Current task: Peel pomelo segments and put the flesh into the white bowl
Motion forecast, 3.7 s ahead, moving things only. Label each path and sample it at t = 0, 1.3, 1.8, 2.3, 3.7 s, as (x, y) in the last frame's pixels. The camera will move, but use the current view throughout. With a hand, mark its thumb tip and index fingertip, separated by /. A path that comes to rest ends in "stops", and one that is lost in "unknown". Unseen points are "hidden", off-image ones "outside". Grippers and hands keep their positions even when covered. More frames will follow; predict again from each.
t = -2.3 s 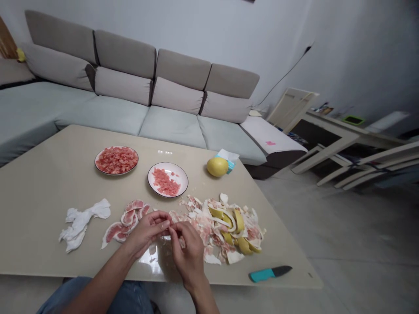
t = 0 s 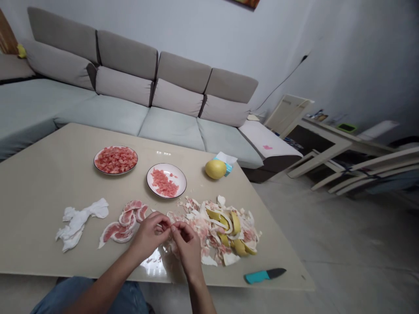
pink pomelo segment: (109, 230) (109, 230) (130, 231) (157, 232) (174, 235)
right hand: (172, 226)/(172, 227) (133, 228)/(126, 226) (105, 235)/(102, 240) (155, 235)/(159, 236) (186, 233)/(187, 241)

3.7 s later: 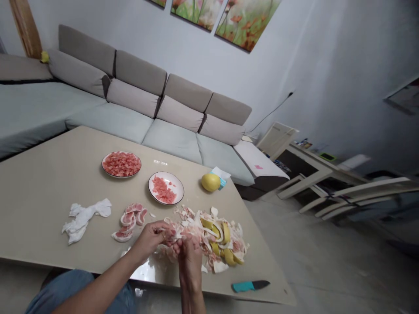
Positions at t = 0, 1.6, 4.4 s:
pink pomelo segment: (173, 235) (174, 244) hidden
left hand: (173, 231)/(175, 233) (176, 244)/(178, 249) (81, 192)/(87, 195)
right hand: (184, 234)/(184, 241) (179, 246)/(179, 244) (166, 259)/(159, 257)

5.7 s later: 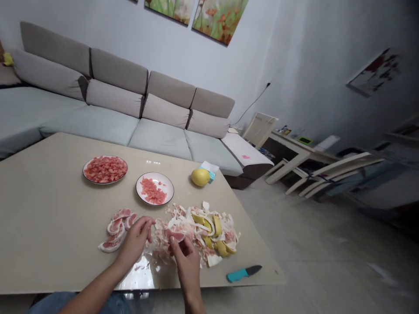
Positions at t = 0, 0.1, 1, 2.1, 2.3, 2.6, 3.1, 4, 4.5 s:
pink pomelo segment: (176, 235) (176, 236) (168, 242) (158, 238) (161, 239) (162, 241) (159, 240) (162, 244) (155, 252)
left hand: (154, 222)/(157, 222) (159, 229)/(160, 218) (169, 245)/(170, 237) (160, 228)/(165, 223) (164, 234)/(168, 228) (167, 238)/(169, 232) (161, 229)/(164, 224) (165, 238)/(166, 235) (161, 242)/(163, 246)
right hand: (172, 237)/(168, 238) (172, 237)/(169, 238) (173, 243)/(172, 250) (181, 242)/(174, 233) (169, 238)/(164, 233) (170, 238)/(165, 236) (178, 237)/(175, 230) (166, 239)/(168, 250) (184, 240)/(183, 246)

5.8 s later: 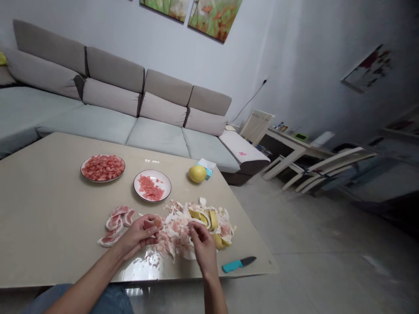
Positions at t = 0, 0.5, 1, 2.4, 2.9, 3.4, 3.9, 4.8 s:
pink pomelo segment: (153, 225) (154, 226) (152, 224) (158, 236) (158, 240) (159, 238) (157, 231) (161, 231)
left hand: (158, 227)/(157, 224) (162, 232)/(159, 224) (159, 228)/(157, 222) (161, 247)/(169, 226) (159, 251)/(169, 228) (161, 252)/(168, 237) (160, 234)/(159, 233) (155, 226)/(158, 221)
right hand: (193, 227)/(191, 224) (179, 232)/(174, 230) (178, 232)/(175, 224) (166, 242)/(162, 248) (167, 244)/(163, 252) (166, 246)/(166, 249) (168, 240)/(169, 244) (178, 231)/(177, 236)

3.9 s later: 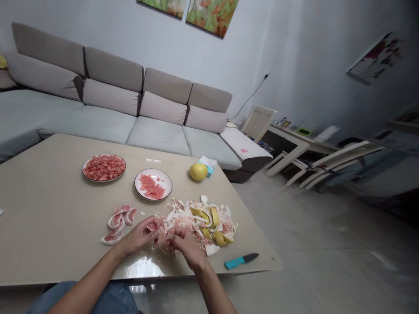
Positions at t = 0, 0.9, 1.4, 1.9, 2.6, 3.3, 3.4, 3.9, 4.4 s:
pink pomelo segment: (158, 229) (162, 229) (162, 230) (145, 224) (158, 228) (159, 230) (160, 230) (161, 231) (162, 235)
left hand: (161, 231)/(160, 231) (156, 224)/(158, 219) (166, 234)/(166, 232) (149, 212)/(151, 213) (162, 229)/(159, 223) (164, 236)/(164, 231) (164, 235)/(163, 231) (162, 235)/(165, 234) (161, 236)/(167, 237)
right hand: (169, 237)/(169, 241) (178, 228)/(178, 233) (170, 227)/(170, 235) (155, 248)/(155, 252) (168, 233)/(167, 223) (178, 224)/(174, 234) (179, 227)/(176, 228) (178, 230)/(175, 234) (170, 241)/(166, 236)

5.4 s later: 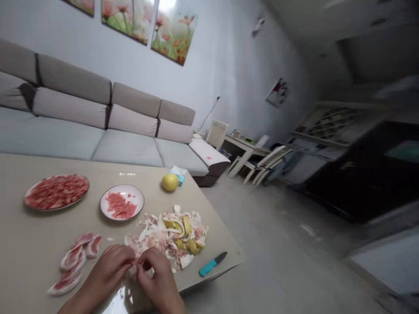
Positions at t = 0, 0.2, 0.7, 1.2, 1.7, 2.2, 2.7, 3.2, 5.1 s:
pink pomelo segment: (133, 263) (129, 254) (129, 253) (128, 252) (122, 248) (124, 250) (123, 251) (125, 250) (111, 249)
right hand: (144, 265)/(138, 266) (149, 259)/(143, 250) (130, 255)/(132, 252) (130, 250)/(130, 251) (126, 249)/(128, 245) (132, 247)/(132, 250) (134, 246)/(133, 251) (130, 249)/(129, 250) (129, 201)/(127, 205)

